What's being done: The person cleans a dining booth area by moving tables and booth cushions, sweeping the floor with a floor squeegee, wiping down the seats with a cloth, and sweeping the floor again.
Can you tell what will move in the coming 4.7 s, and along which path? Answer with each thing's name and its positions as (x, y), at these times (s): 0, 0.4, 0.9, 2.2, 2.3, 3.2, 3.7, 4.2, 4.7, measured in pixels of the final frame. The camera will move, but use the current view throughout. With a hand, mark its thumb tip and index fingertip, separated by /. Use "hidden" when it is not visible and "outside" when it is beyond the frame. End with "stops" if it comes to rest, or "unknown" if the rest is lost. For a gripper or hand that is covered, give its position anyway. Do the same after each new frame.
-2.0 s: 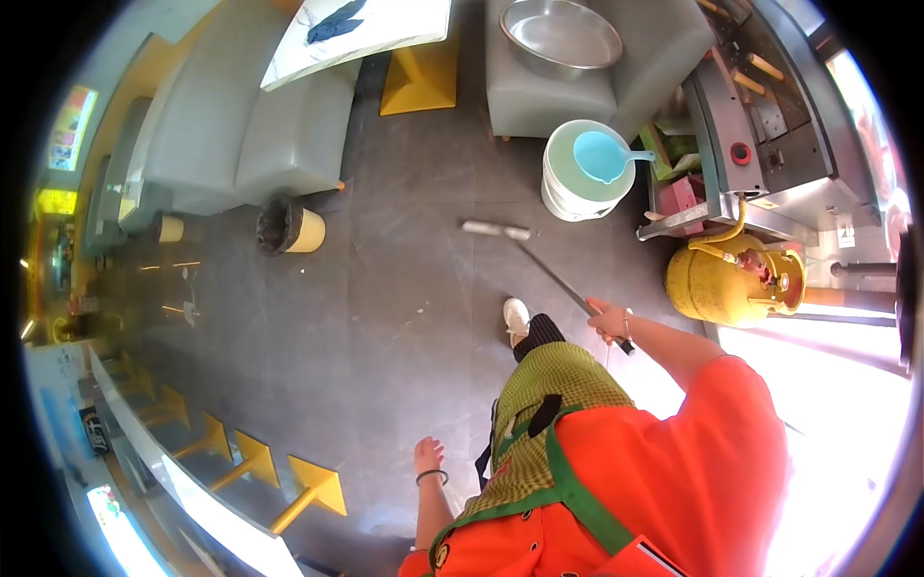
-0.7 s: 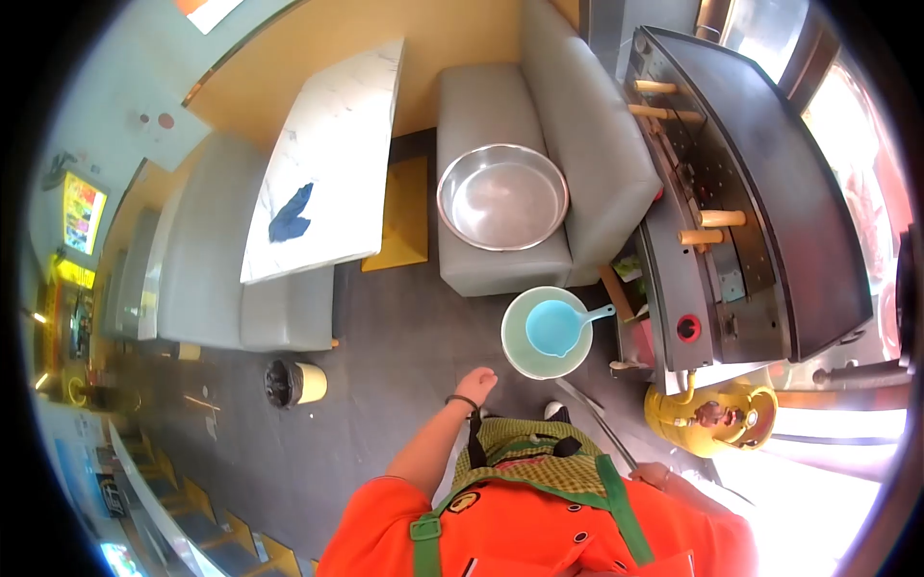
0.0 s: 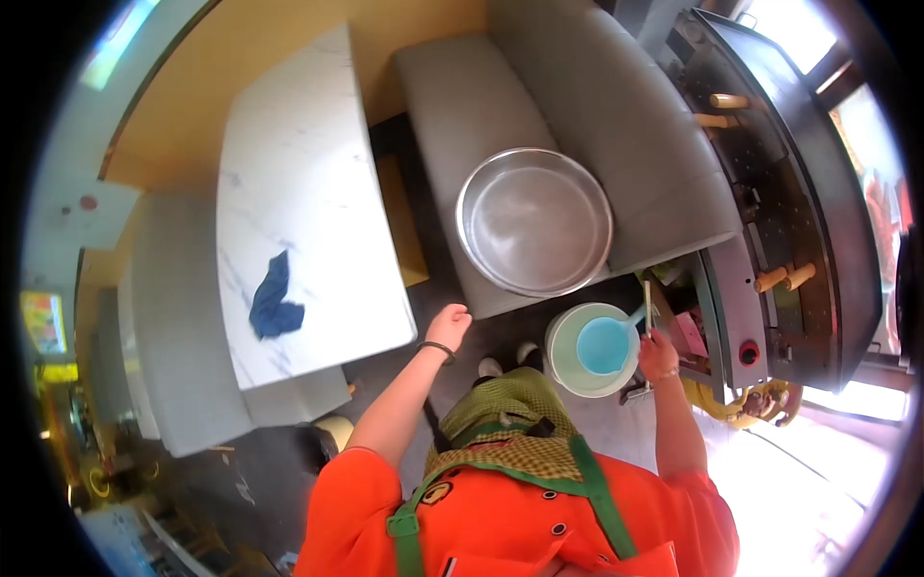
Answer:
large steel basin: (534, 222) (533, 222) (530, 212) (285, 189) (277, 190) (266, 190) stops
dark blue cloth: (274, 300) (274, 300) (274, 300) (274, 300) (274, 300) (356, 191) (406, 84) (445, 48) (459, 40)
left hand: (469, 317)/(464, 310) (456, 224)/(440, 216) (450, 187)/(453, 193) (206, 239)/(218, 238) (201, 244)/(215, 241) (331, 197)/(338, 189) (389, 78)/(394, 72) (435, 39)/(440, 43) (485, 28)/(478, 25)
right hand: (657, 334)/(649, 330) (608, 241)/(601, 245) (626, 218)/(621, 224) (319, 105)/(319, 113) (305, 105)/(304, 115) (561, 143)/(555, 143) (585, 11)/outside (576, 14)/outside (568, 15)/outside

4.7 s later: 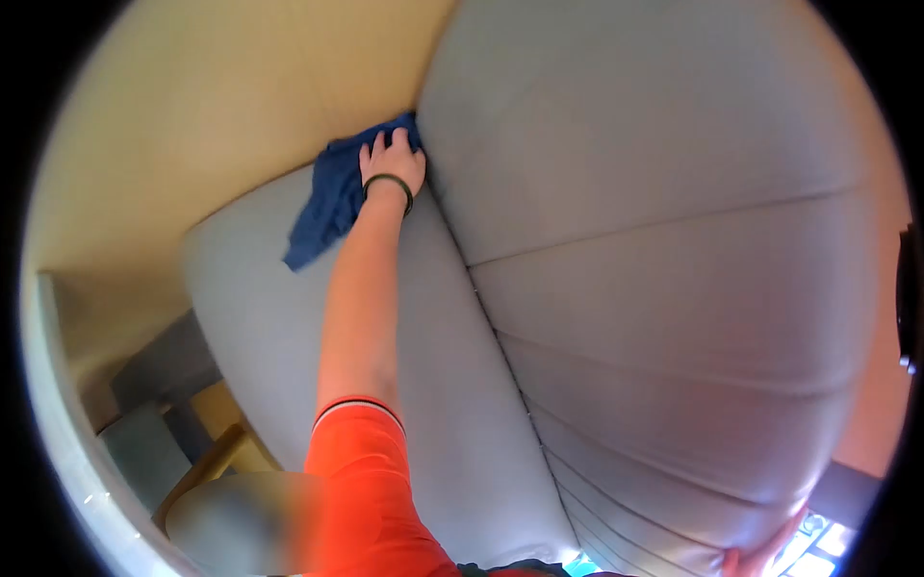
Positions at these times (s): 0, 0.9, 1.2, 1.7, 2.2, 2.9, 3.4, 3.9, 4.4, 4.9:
dark blue cloth: (341, 185) (351, 169) (386, 179) (470, 299) (579, 559) (480, 358) (527, 433) outside outside (553, 496)
left hand: (415, 148)/(395, 129) (436, 185)/(430, 180) (454, 239)/(446, 235) (513, 377)/(503, 373) (582, 536)/(589, 537) (543, 397)/(529, 396) (573, 494)/(570, 484) outside outside (500, 521)/(509, 483)
right hand: (737, 545)/(794, 508) (747, 522)/(801, 491) (740, 539)/(802, 510) (746, 547)/(801, 514) (742, 572)/(795, 547) (778, 499)/(823, 459) (750, 534)/(793, 507) (733, 556)/(770, 533) outside (545, 509)/(555, 494)

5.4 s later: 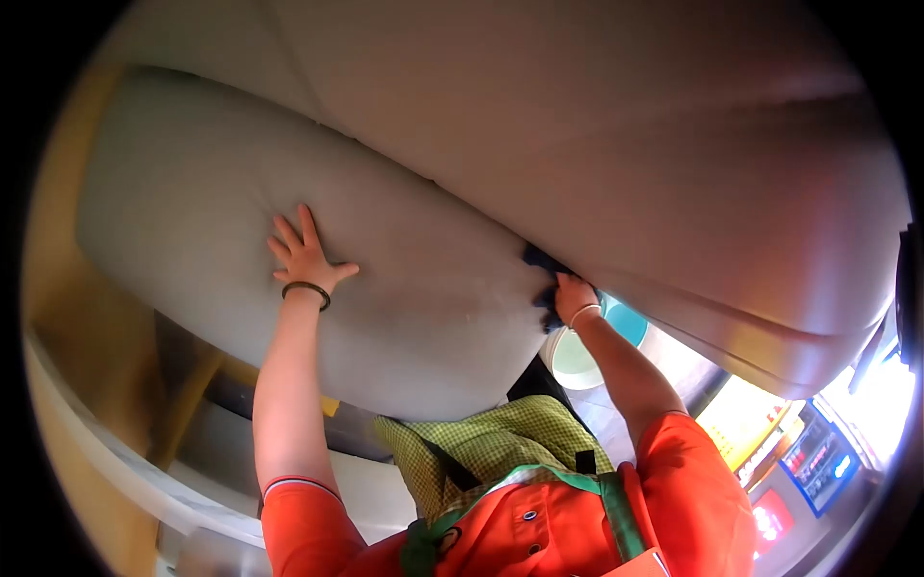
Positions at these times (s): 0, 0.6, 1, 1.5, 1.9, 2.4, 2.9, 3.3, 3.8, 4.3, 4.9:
dark blue cloth: (549, 284) (504, 281) (373, 195) (385, 165) (554, 296) (229, 103) (202, 246) (443, 346) (421, 329) (348, 281) (428, 406)
left hand: (348, 270)/(302, 206) (300, 303)/(244, 252) (271, 301)/(212, 275) (276, 311)/(215, 286) (241, 322)/(213, 306) (195, 301)/(164, 313) (196, 282)/(169, 295) (201, 294)/(177, 294) (353, 346)/(309, 356) (350, 363)/(324, 360) (430, 425)/(417, 420)
right hand: (560, 286)/(561, 272) (510, 324)/(504, 274) (358, 152)/(320, 127) (402, 160)/(383, 125) (558, 276)/(553, 229) (200, 77)/(218, 33) (227, 251)/(194, 262) (460, 357)/(432, 361) (448, 367)/(425, 359) (384, 317)/(360, 301) (467, 414)/(451, 417)

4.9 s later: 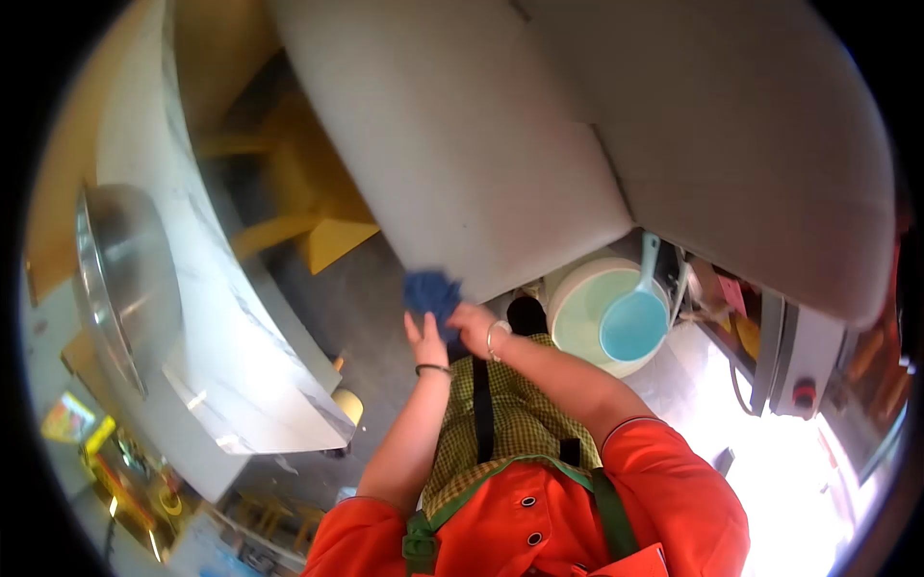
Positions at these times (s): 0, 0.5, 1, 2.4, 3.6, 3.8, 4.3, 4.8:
broom with metal handle: (680, 288) (680, 288) (680, 288) (680, 288) (662, 332) (637, 390) (567, 374) (651, 299)
dark blue cloth: (433, 300) (482, 369) (533, 355) (559, 444) (658, 356) (629, 443) (475, 470) (481, 425)
white bucket with blue ladle: (608, 317) (605, 311) (602, 309) (596, 393) (614, 410) stops
left hand: (425, 315)/(414, 312) (476, 353)/(479, 346) (547, 340)/(543, 319) (569, 432)/(568, 429) (667, 343)/(672, 334) (627, 443)/(627, 430) (487, 484)/(483, 461) (479, 431)/(477, 412)
right hand: (463, 332)/(447, 325) (613, 370)/(626, 364) (613, 373)/(617, 363) (623, 434)/(619, 428) (574, 491)/(569, 487) (624, 427)/(608, 419) (542, 406)/(544, 402) (639, 285)/(638, 282)

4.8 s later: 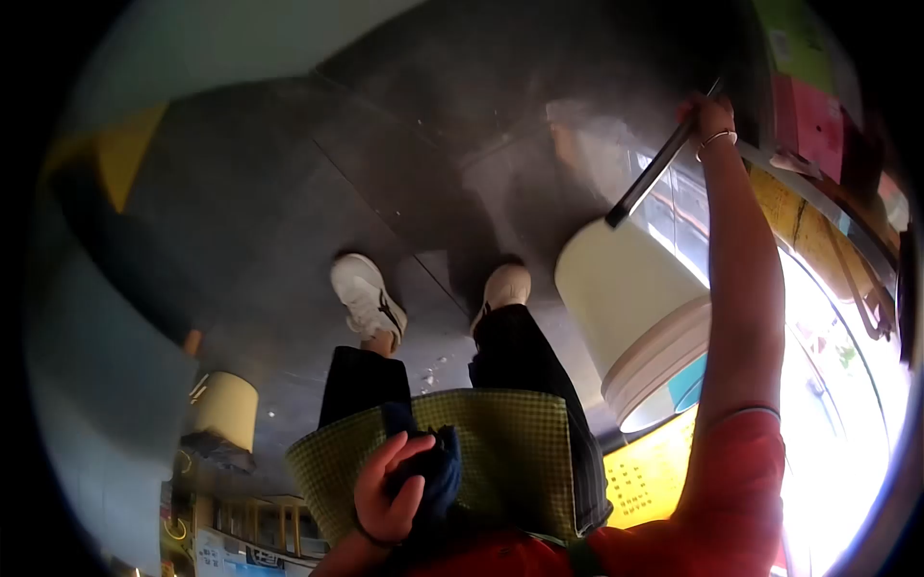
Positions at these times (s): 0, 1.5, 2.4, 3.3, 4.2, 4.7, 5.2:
broom with metal handle: (679, 140) (635, 173) (697, 39) (684, 212) (735, 241) (788, 213) hidden
dark blue cloth: (427, 469) (477, 428) (478, 417) hidden hidden hidden hidden
left hand: (425, 485)/(405, 438) (472, 418)/(469, 394) (457, 427)/(457, 397) unknown
right hand: (691, 98)/(687, 94) (666, 80)/(669, 91) (662, 43)/(680, 22) (687, 443)/(714, 396) (779, 471)/(783, 418) (856, 477)/(856, 442) unknown

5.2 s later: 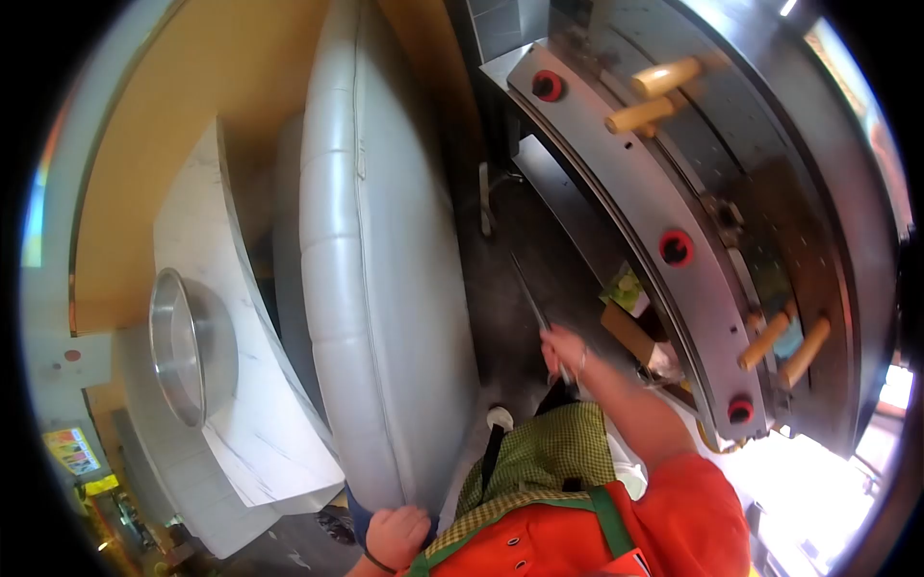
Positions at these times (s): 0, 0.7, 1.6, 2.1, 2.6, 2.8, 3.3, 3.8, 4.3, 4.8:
broom with metal handle: (528, 296) (518, 259) (556, 370) (575, 328) (599, 366) (588, 417) (543, 362) (595, 464) (576, 477) (622, 455)
dark blue cloth: (368, 519) hidden (353, 514) (370, 523) (383, 537) (395, 542) (417, 551) (417, 558) (420, 564) (419, 568)
grey padded booth bench: (378, 281) (383, 312) stops
left hand: (420, 533)/(424, 524) (408, 502)/(418, 486) (409, 536)/(411, 526) (412, 545)/(411, 531) (414, 544)/(413, 532) (413, 542)/(413, 531) (418, 538)/(417, 528) (418, 543)/(415, 536) (421, 546)/(417, 540) (421, 550)/(416, 545)
right hand: (543, 334)/(544, 340) (547, 313)/(551, 307) (587, 424)/(582, 436) (585, 395)/(597, 372) (614, 439)/(609, 429) (604, 495)/(595, 487) (583, 433)/(582, 405) (664, 522)/(645, 492) (585, 538)/(593, 509) (588, 522)/(602, 503)

